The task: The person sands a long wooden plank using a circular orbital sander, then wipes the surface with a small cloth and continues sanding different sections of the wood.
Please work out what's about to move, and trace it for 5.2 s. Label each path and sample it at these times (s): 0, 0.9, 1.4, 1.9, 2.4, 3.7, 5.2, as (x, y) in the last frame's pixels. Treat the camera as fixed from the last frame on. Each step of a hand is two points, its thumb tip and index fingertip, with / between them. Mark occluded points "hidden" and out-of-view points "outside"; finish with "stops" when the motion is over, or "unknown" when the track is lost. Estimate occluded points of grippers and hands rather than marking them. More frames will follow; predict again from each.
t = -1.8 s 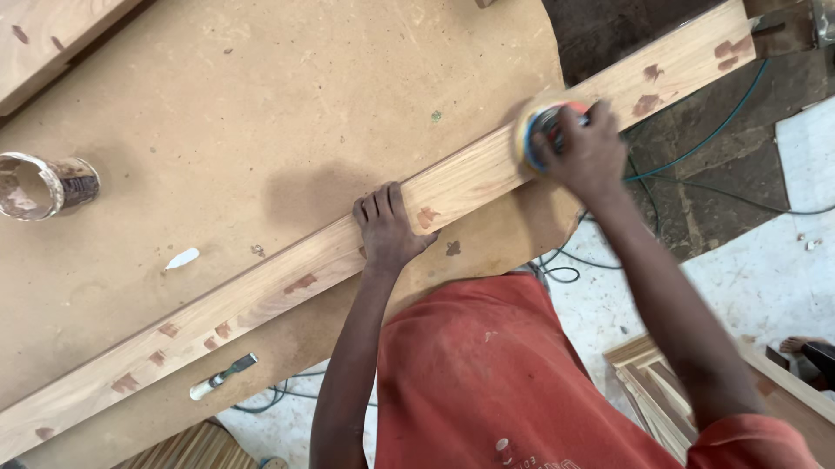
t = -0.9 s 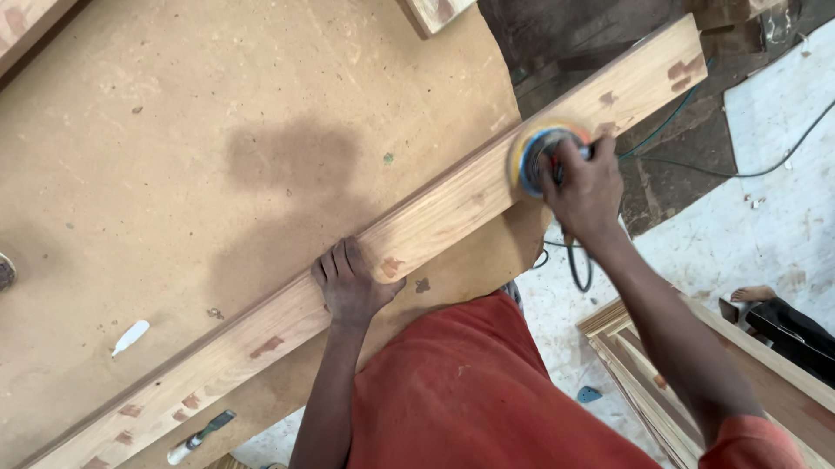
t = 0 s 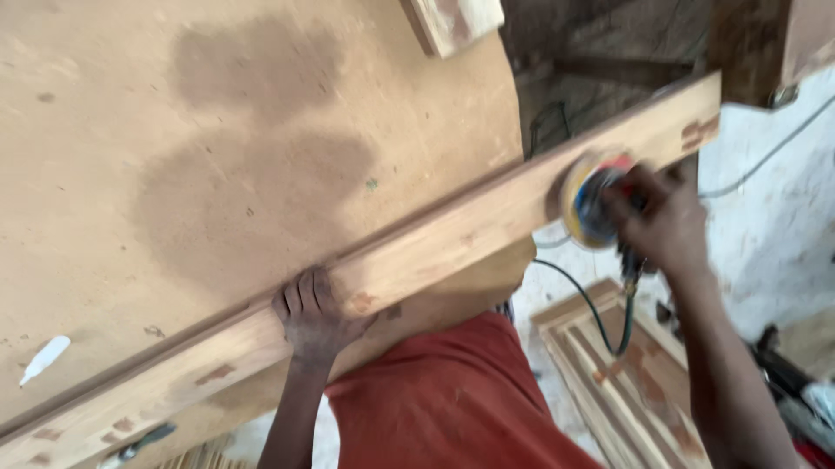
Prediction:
orbital sander: (605, 202) (678, 183) (692, 171) (693, 184) (686, 174) (561, 193) (695, 160)
left hand: (382, 295)/(321, 267) (385, 299)/(322, 268) (387, 297)/(321, 266) (384, 296)/(320, 266) (388, 301)/(320, 271) (398, 285)/(371, 238) (794, 178)/(785, 161)
right hand: (609, 191)/(628, 172) (690, 178)/(712, 169) (704, 168)/(728, 160) (706, 181)/(730, 178) (702, 173)/(725, 170) (564, 243)/(610, 180) (671, 242)/(682, 213)

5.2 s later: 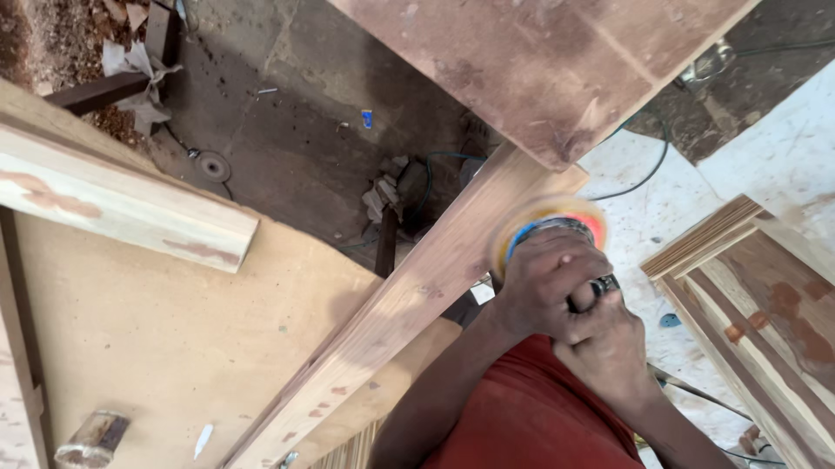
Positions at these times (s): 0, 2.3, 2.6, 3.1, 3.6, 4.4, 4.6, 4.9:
orbital sander: (551, 245) (278, 323) stops
white-handled chisel: (288, 460) (342, 421) (382, 383) (388, 351) (381, 350) stops
left hand: (618, 294)/(608, 269) (347, 427)/(341, 418) (376, 392)/(364, 387) (346, 367)/(305, 359) (355, 378)/(302, 373) (358, 371)/(304, 372) (350, 372)/(304, 374) (350, 376)/(302, 379)
right hand: (565, 327)/(573, 292) (356, 438)/(339, 416) (394, 371)/(401, 351) (394, 340)/(405, 325) (391, 341)/(392, 323) stops

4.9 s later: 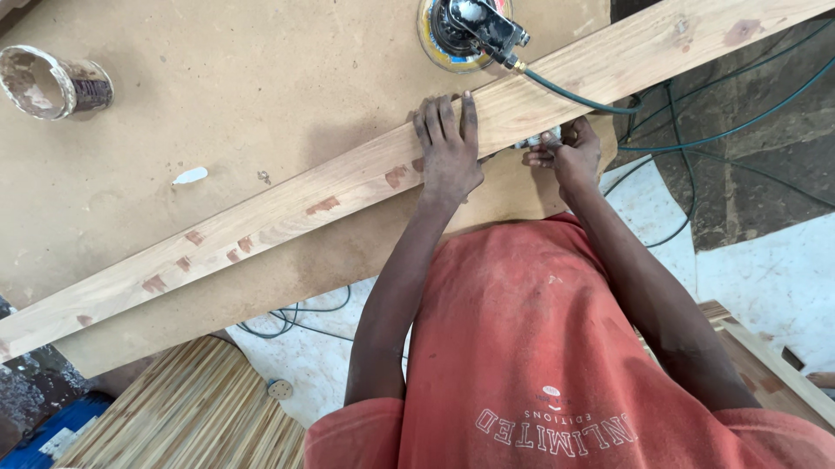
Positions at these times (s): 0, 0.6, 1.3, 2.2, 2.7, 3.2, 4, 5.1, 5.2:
orbital sander: (463, 29) (463, 29) (463, 29) (527, 60) (566, 79) (641, 100) (721, 73) stops
white-handled chisel: (521, 145) (526, 142) (549, 137) hidden hidden hidden hidden hidden hidden
left hand: (474, 153)/(463, 93) (469, 157)/(466, 91) (471, 157)/(467, 94) (498, 148)/(478, 87) (558, 117)/(516, 66) (722, 93)/(706, 31) (820, 40)/(807, 14) (815, 53)/(794, 39) (815, 53)/(793, 37)

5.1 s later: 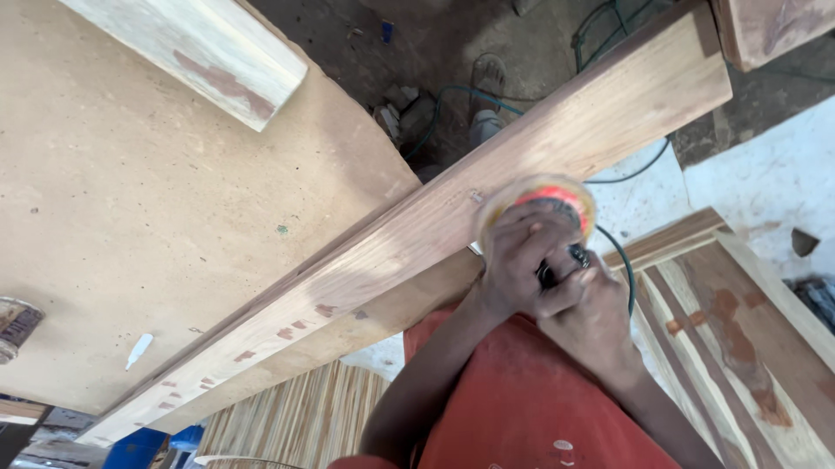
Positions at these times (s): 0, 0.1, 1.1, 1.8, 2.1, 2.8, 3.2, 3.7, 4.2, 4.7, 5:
orbital sander: (540, 224) (539, 222) (529, 202) (553, 192) (542, 195) (640, 145) (625, 133) (596, 102) (380, 244) (583, 144) (498, 176)
left hand: (583, 274)/(573, 240) (581, 277)/(570, 240) (584, 242)/(576, 210) (607, 240)/(594, 213) (601, 234)/(592, 208) (741, 187)/(724, 162) (718, 159)/(712, 136) (665, 145)/(659, 117) (397, 275)/(391, 261) (646, 189)/(620, 172) (535, 221)/(522, 199)
right hand: (543, 289)/(543, 248) (537, 291)/(539, 249) (534, 274)/(542, 228) (543, 276)/(557, 237) (544, 278)/(560, 241) (640, 255)/(652, 196) (629, 229)/(643, 168) (588, 199)/(610, 154) (406, 301)/(396, 271) (575, 236)/(584, 197) (495, 255)/(494, 216)

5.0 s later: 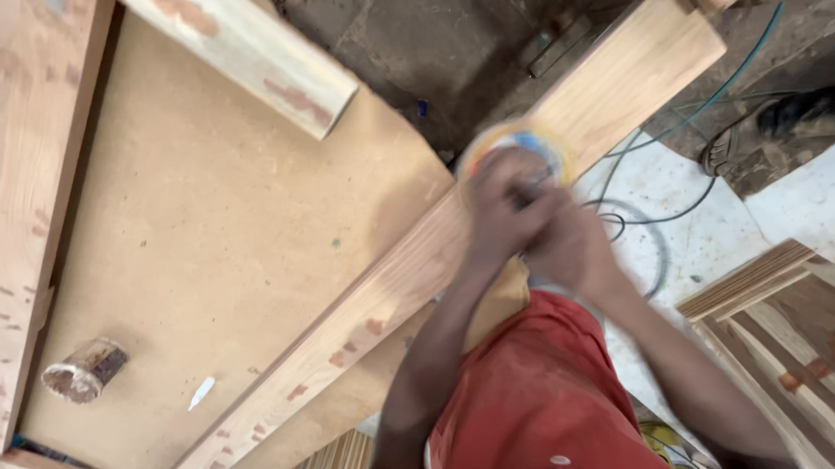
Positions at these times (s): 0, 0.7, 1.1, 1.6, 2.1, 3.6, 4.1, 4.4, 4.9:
orbital sander: (517, 167) (639, 79) (423, 276) (638, 128) (426, 257) (511, 181) (423, 283) (430, 261) (364, 281)
left hand: (555, 188)/(538, 168) (702, 92)/(674, 85) (438, 285)/(429, 269) (695, 154)/(678, 143) (429, 267)/(427, 260) (550, 210)/(516, 185) (416, 314)/(398, 309) (432, 291)/(397, 283) (448, 292)/(439, 291)
right hand: (525, 236)/(518, 198) (631, 172)/(641, 117) (446, 333)/(441, 316) (639, 214)/(645, 186) (446, 310)/(442, 302) (579, 223)/(577, 222) (488, 283)/(466, 276) (490, 246)/(449, 237) (395, 271)/(337, 291)

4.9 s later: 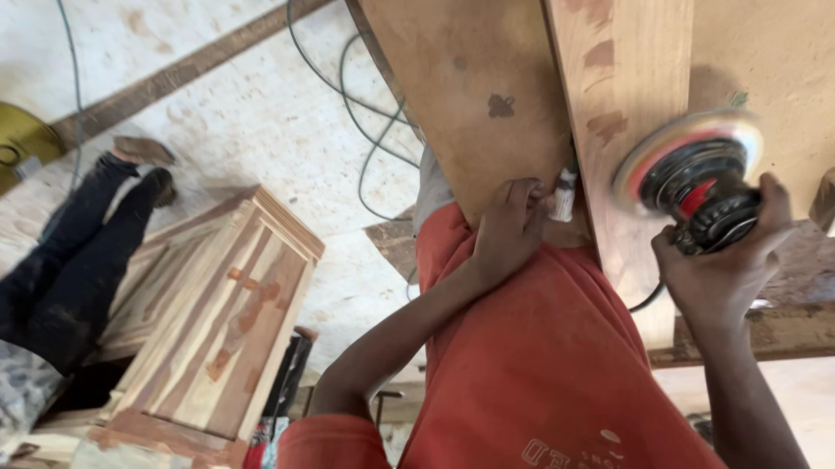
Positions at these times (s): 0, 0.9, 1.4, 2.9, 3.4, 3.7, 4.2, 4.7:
orbital sander: (694, 180) (643, 239) (637, 55) (629, 140) (617, 160) (618, 122) (631, 86) (633, 90)
left hand: (548, 208)/(545, 186) (649, 293)/(652, 251) (746, 193)/(758, 92) (715, 217)/(702, 180) (700, 229)/(699, 179) (703, 185)/(691, 146) (722, 143)/(713, 103) (729, 149)/(721, 108)
right hand: (673, 231)/(756, 190) (629, 288)/(661, 262) (636, 158)/(681, 126) (616, 231)/(654, 188) (614, 239)/(644, 202) (619, 218)/(651, 181) (627, 193)/(663, 159) (628, 192)/(666, 155)

